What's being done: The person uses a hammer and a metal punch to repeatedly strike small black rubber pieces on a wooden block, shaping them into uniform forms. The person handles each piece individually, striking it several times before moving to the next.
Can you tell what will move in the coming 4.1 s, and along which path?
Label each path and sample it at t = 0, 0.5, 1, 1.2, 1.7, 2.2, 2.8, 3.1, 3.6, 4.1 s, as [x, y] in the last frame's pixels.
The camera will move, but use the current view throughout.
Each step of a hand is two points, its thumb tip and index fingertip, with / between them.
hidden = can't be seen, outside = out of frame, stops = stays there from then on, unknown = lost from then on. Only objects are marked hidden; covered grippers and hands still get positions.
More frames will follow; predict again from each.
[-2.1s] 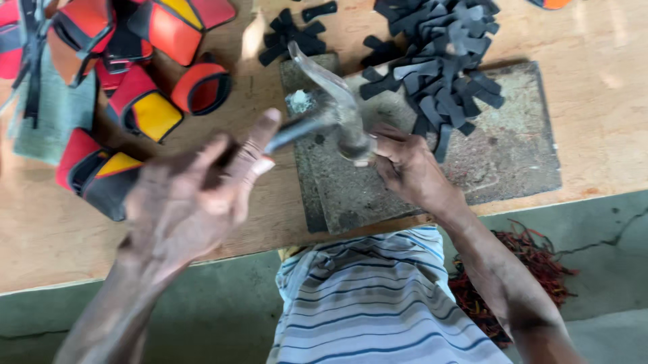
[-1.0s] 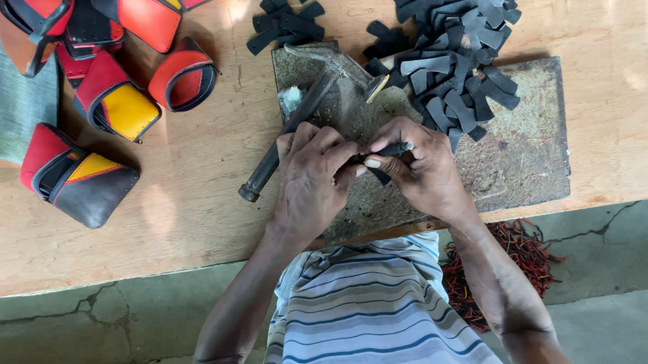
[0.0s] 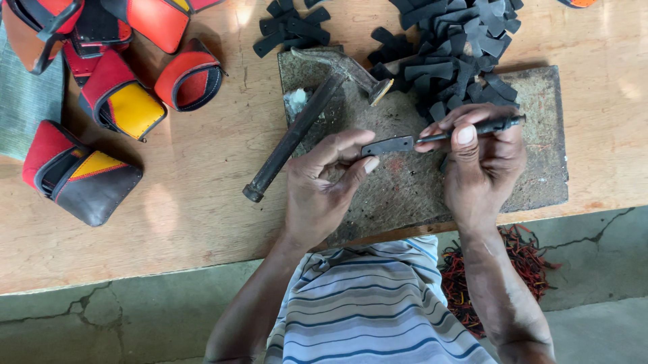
metal hole punch: [474, 129] [467, 147] [492, 146] [493, 142] [461, 146] [429, 145] [394, 144] [389, 145] [386, 145] [378, 148]
small black rubber strip: [388, 147] [384, 126] [347, 21] stops
small black rubber strip: hidden hidden hidden hidden [381, 150] [376, 154] [363, 160] stops
left hand: [374, 164]/[367, 130] [372, 136]/[372, 110] [425, 128]/[448, 97] [426, 129]/[436, 104] [359, 168]/[361, 159] [372, 177]/[363, 149] [358, 178]/[353, 152] [357, 178]/[353, 151] [356, 180]/[353, 150] [347, 170]/[347, 150]
right hand: [465, 128]/[461, 127] [456, 146]/[456, 146] [492, 142]/[483, 144] [491, 141]/[483, 141] [439, 153]/[452, 134] [406, 158]/[421, 133] [374, 159]/[384, 141] [369, 160]/[376, 144] [372, 161]/[372, 146] [378, 162]/[368, 146]

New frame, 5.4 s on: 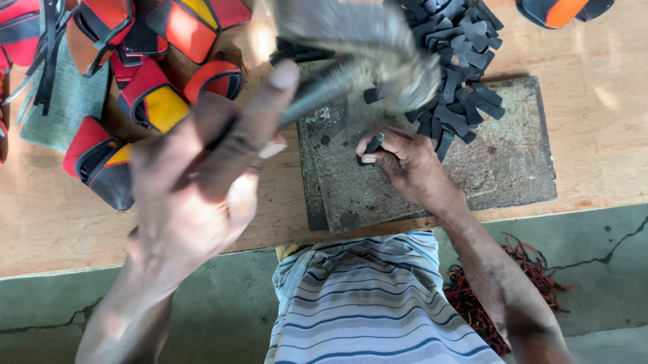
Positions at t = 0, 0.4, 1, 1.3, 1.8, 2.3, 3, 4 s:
claw hammer: [299, 101] [242, 113] [333, 95] [328, 114] [328, 114] [328, 114] [328, 114] [320, 120]
metal hole punch: [373, 145] [370, 154] [382, 139] [394, 138] [423, 123] [429, 127] [381, 150] [375, 149]
small black rubber strip: [364, 160] [364, 159] [364, 158] [363, 167] [357, 151] [361, 158] [356, 163] [352, 165]
left hand: [243, 144]/[271, 111] [254, 163]/[265, 118] [322, 118]/[324, 86] [354, 131]/[341, 115] [352, 147]/[366, 152] [361, 171]/[358, 130] [334, 181]/[332, 140] [271, 152]/[267, 132]
right hand: [371, 155]/[368, 130] [372, 163]/[358, 154] [365, 157]/[363, 146] [377, 147]/[386, 136] [400, 130]/[407, 120] [411, 135]/[419, 120] [362, 163]/[367, 149] [361, 163]/[363, 152]

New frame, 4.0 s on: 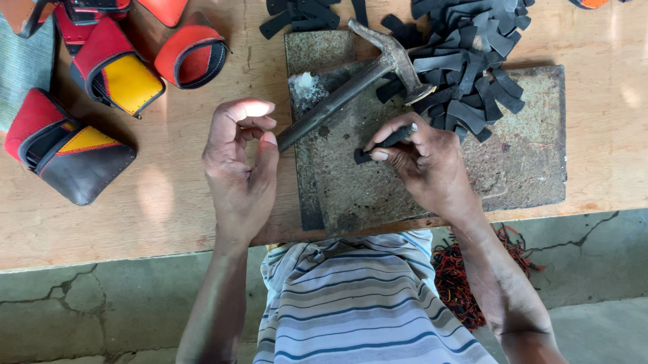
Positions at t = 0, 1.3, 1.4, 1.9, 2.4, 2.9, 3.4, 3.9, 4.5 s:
claw hammer: [332, 103] [332, 126] [334, 137] [311, 122] [309, 71] [339, 101] stops
metal hole punch: [392, 140] [383, 139] [382, 140] [379, 143] [387, 143] [389, 148] [431, 127] [459, 144] [441, 151]
small black rubber strip: [364, 156] [365, 150] [365, 150] [366, 153] [366, 156] [367, 161] [386, 162] [386, 155] outside
left hand: [271, 139]/[267, 115] [284, 170]/[293, 126] [294, 171]/[298, 126] [268, 150]/[259, 134] [285, 100]/[288, 68] [365, 180]/[355, 157] [374, 177]/[369, 160] [371, 169]/[369, 152] [361, 103]/[365, 60]
right hand: [374, 154]/[379, 142] [381, 151]/[372, 144] [380, 153]/[369, 142] [390, 154]/[375, 141] [377, 155]/[374, 145] [382, 161]/[377, 148] [410, 135]/[421, 124] [439, 147]/[450, 140] [423, 159]/[437, 146]

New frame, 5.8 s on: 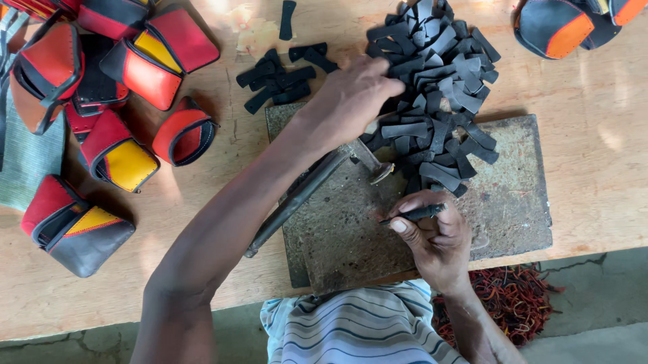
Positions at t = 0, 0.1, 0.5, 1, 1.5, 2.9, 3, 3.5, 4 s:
metal hole punch: [415, 213] [414, 214] [416, 213] [412, 211] [412, 212] [423, 219] [424, 219] [435, 202] [403, 215]
small black rubber strip: [404, 129] [404, 129] [404, 129] [404, 129] [404, 129] [408, 130] [408, 132] [380, 217] [351, 230]
left hand: [368, 110]/[388, 95] [373, 96]/[388, 97] [364, 106]/[380, 102] [366, 107]/[382, 78] [381, 111]/[422, 88] [394, 138]/[393, 130] [397, 136]/[392, 131] [366, 215]/[360, 218] [366, 301]/[331, 223]
right hand: [395, 224]/[409, 208] [393, 225]/[408, 209] [394, 224]/[407, 209] [392, 222]/[404, 208] [391, 224]/[403, 209] [402, 227]/[414, 216] [401, 226]/[415, 216] [414, 209]/[423, 187] [383, 222]/[389, 207]

